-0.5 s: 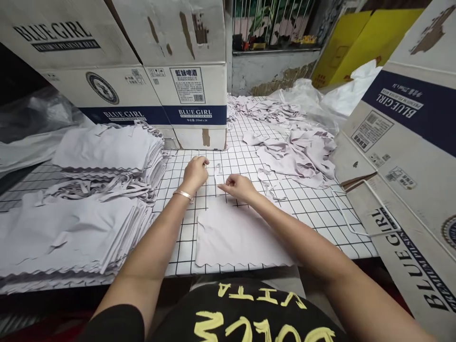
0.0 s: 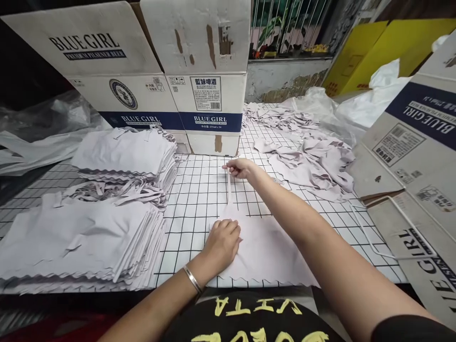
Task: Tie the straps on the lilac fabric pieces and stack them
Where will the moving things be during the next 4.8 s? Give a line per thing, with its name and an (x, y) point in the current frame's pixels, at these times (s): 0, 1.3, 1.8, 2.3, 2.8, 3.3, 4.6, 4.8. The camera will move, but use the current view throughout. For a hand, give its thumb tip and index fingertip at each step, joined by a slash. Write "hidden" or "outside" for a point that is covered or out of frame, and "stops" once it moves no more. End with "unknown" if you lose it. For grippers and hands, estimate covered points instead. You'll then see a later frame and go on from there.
lilac fabric top with straps: (260, 247) (253, 251) stops
left hand: (239, 238)/(243, 231) (231, 194)/(242, 198) (239, 197)/(251, 200) (238, 197)/(251, 199) (234, 194)/(244, 197) (234, 209)/(228, 218) (239, 233)/(237, 237) (240, 233)/(236, 239)
right hand: (229, 166)/(228, 164) (244, 245)/(242, 245) (233, 214)/(236, 208) (236, 213)/(240, 214) (242, 242)/(238, 244) (256, 223)/(255, 219) (243, 227)/(250, 230) (238, 227)/(245, 230)

